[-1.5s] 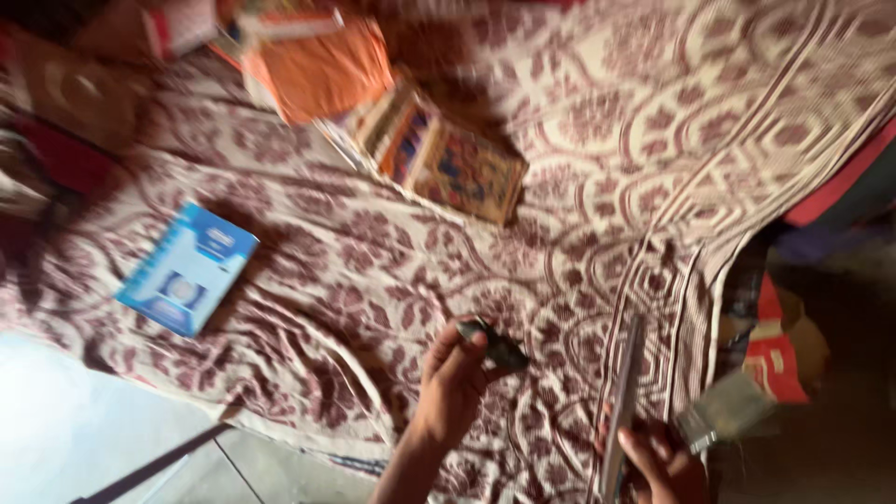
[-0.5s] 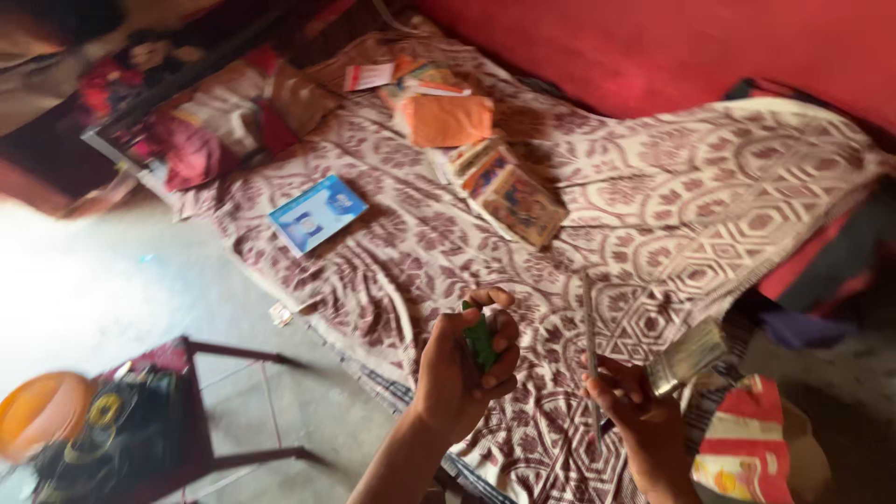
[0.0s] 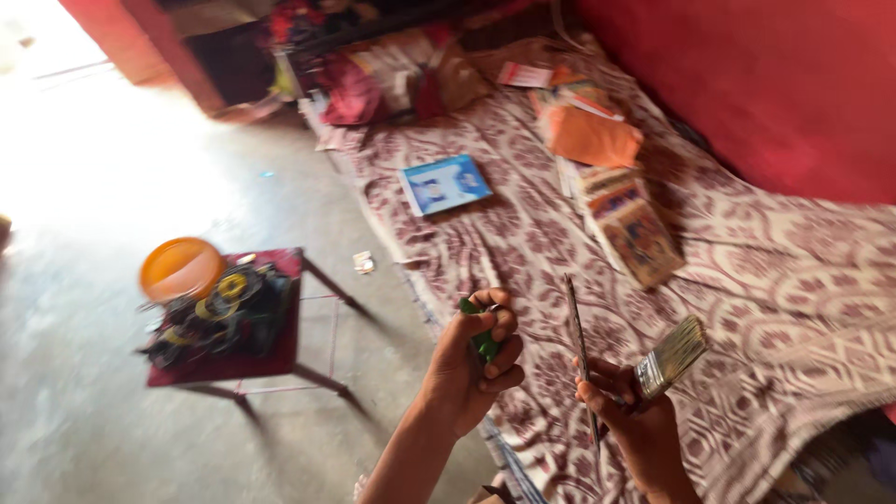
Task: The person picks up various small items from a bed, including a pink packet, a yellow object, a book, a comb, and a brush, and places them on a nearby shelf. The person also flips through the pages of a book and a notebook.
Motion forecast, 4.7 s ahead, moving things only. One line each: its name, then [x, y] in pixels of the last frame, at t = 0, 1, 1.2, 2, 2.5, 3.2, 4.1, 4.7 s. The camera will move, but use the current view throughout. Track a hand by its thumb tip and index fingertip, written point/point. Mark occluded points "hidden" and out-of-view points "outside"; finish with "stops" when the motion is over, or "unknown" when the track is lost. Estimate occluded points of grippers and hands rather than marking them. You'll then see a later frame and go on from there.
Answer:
small green toy: [480, 332] outside outside outside outside outside outside outside
paintbrush: [652, 374] [1, 316] outside outside outside outside outside outside
brown comb: [581, 357] [1, 363] outside outside outside outside outside outside
dark teal comb: [584, 357] [3, 361] outside outside outside outside outside outside
left hand: [488, 316]/[500, 303] outside outside outside outside outside outside outside
right hand: [586, 389]/[590, 369] [23, 373]/[47, 354] outside outside outside outside outside outside

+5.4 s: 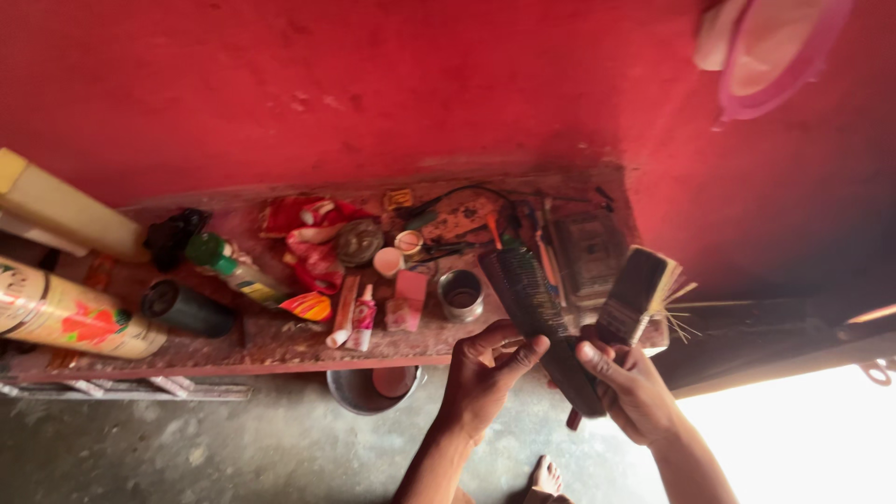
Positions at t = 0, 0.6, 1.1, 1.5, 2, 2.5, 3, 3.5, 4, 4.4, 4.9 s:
paintbrush: [620, 319] [511, 293] [480, 289] [477, 288] [481, 292] [481, 281] stops
brown comb: [532, 329] [372, 355] [360, 380] [374, 368] [402, 353] [416, 334] [444, 303] [473, 280] [521, 286] [521, 288] [530, 251]
dark teal comb: [547, 329] [390, 357] [380, 380] [392, 366] [419, 350] [432, 331] [493, 300] [587, 293] [634, 300] [609, 310] [595, 280]
left hand: [541, 345]/[546, 337] [376, 371]/[387, 365] [365, 392]/[378, 391] [375, 378]/[389, 377] [403, 359]/[415, 364] [422, 338]/[430, 343] [449, 317]/[454, 317] [476, 289]/[478, 295] [529, 283]/[519, 278] [512, 287]/[500, 265] [540, 298]/[527, 267]
right hand: [587, 346]/[568, 342] [507, 317]/[502, 318] [471, 300]/[467, 302] [481, 298]/[482, 310] [483, 310]/[492, 299] [478, 318]/[465, 317] [522, 331]/[517, 320] [613, 327]/[604, 316] [656, 331]/[648, 320] [628, 332]/[622, 321] [613, 308]/[604, 297]

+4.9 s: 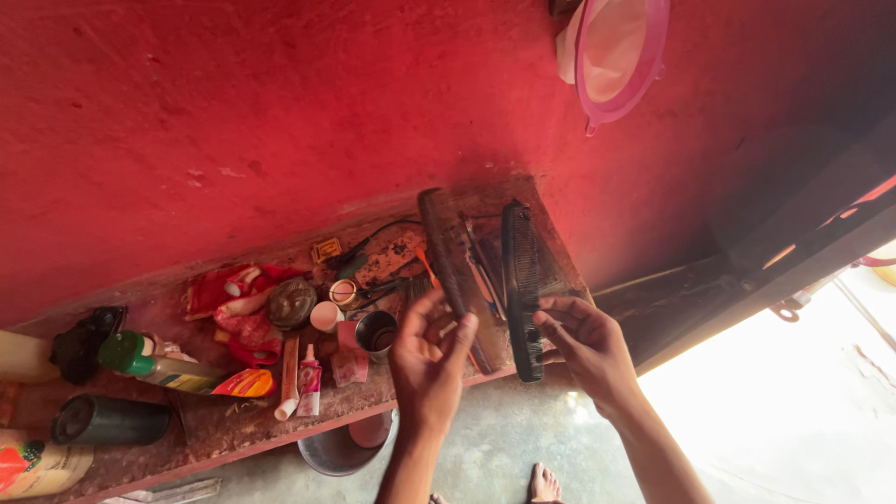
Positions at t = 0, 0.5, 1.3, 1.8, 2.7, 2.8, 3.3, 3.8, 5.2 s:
brown comb: [455, 279] [497, 302] [498, 321] [433, 306] [397, 316] [397, 316] hidden hidden hidden
dark teal comb: [522, 291] [517, 293] [510, 317] [440, 305] [400, 314] [400, 314] hidden hidden hidden
left hand: [471, 323]/[455, 295] [501, 328]/[493, 321] [501, 366]/[507, 371] [450, 335]/[454, 339] [272, 434]/[252, 415] outside/[149, 490] outside outside unknown
right hand: [542, 316]/[535, 306] [529, 324]/[524, 314] [519, 352]/[515, 334] [489, 366]/[485, 332] [372, 450]/[338, 399] [324, 499]/[289, 450] outside outside unknown

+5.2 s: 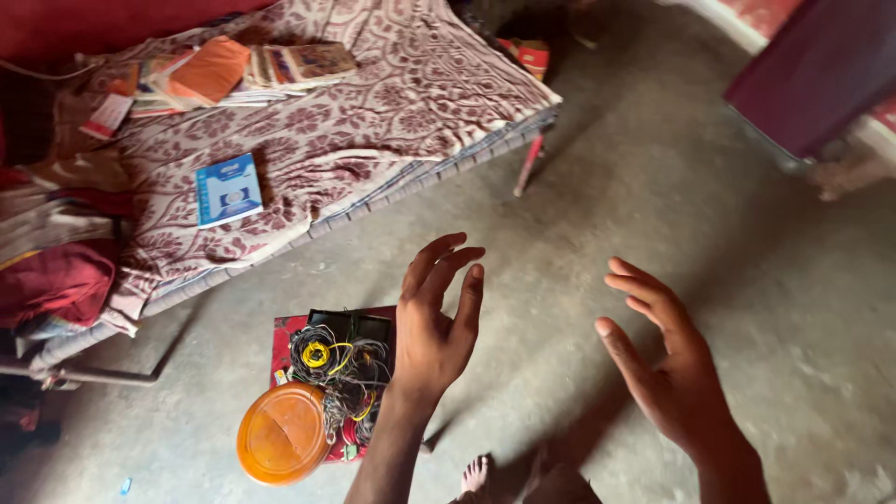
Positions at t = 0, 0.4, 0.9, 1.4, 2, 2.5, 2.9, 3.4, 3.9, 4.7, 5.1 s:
blue textbook: [228, 190] [228, 190] [228, 190] [228, 190] [228, 190] [228, 190] [228, 190] [235, 192] [240, 192] [230, 71] [212, 30]
left hand: [474, 272]/[477, 252] [453, 152]/[449, 133] [417, 74]/[411, 66] [346, 8]/outside [250, 50]/[241, 47] [194, 9]/[173, 1] [194, 113]/[182, 118] [212, 194]/[195, 211] [221, 208]/[207, 212] [184, 54]/[184, 59] [166, 28]/[173, 41]
right hand: [601, 325]/[606, 279] [569, 161]/[566, 122] [501, 68]/[490, 34] [417, 7]/outside [284, 3]/outside outside [200, 31]/[198, 34] [180, 61]/[182, 64] [213, 83]/[216, 86] [250, 65]/[278, 82] [226, 22]/[233, 26]

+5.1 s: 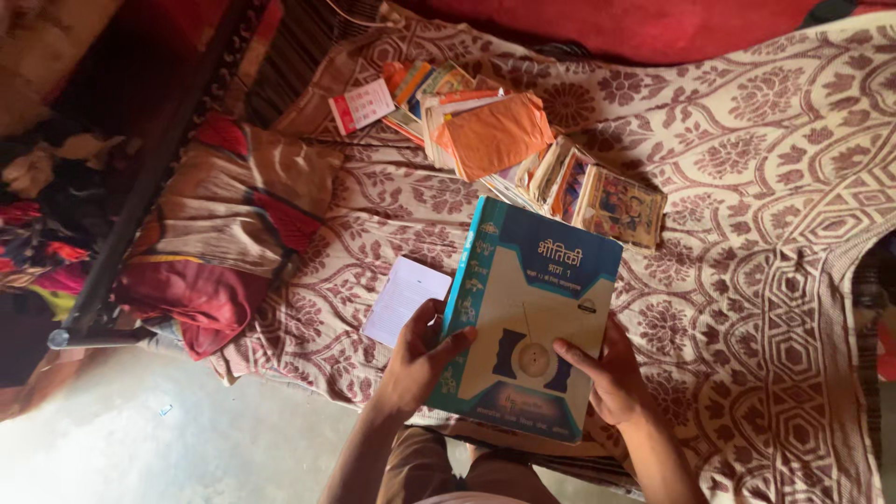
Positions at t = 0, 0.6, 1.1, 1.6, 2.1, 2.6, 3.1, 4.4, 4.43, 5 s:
blue textbook: [529, 321] [348, 316] [105, 318] outside outside [25, 213] outside stops
left hand: [471, 328]/[467, 315] [256, 342]/[267, 315] outside/[12, 343] outside outside outside outside [202, 253]/[217, 243] [209, 261]/[225, 252] [335, 316]/[339, 298]
right hand: [558, 345]/[563, 307] [373, 345]/[398, 302] [136, 377]/[165, 316] outside [58, 292]/[96, 277] [71, 219]/[95, 217] outside [173, 344]/[208, 321] [176, 346]/[211, 324] [306, 331]/[333, 313]

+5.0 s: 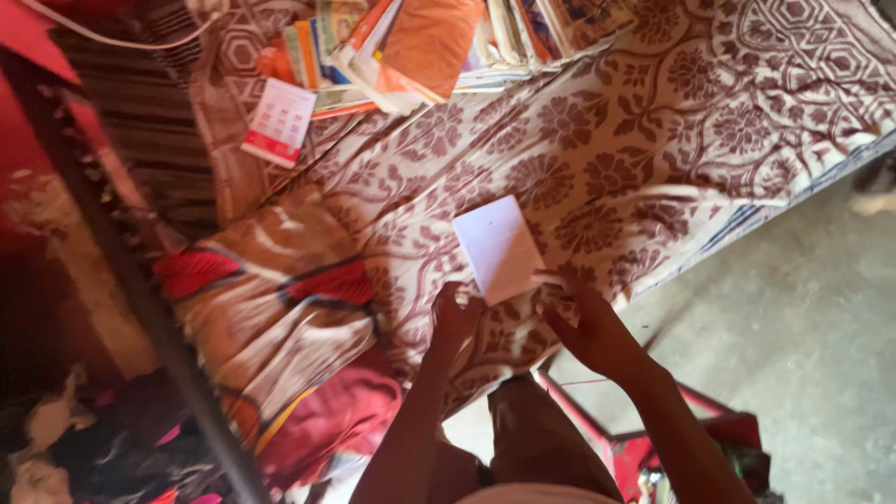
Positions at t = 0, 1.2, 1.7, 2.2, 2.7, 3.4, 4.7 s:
white coverless book: [498, 249] [541, 196] [439, 289] outside outside outside hidden
left hand: [477, 296]/[459, 282] [514, 240]/[503, 227] [433, 338]/[390, 298] outside/[227, 498] outside/[116, 500] outside [200, 482]/[156, 423]
right hand: [543, 309]/[540, 275] [595, 210]/[612, 172] [491, 304]/[490, 249] outside/[320, 439] [187, 454]/[202, 413] outside [453, 472]/[454, 406]

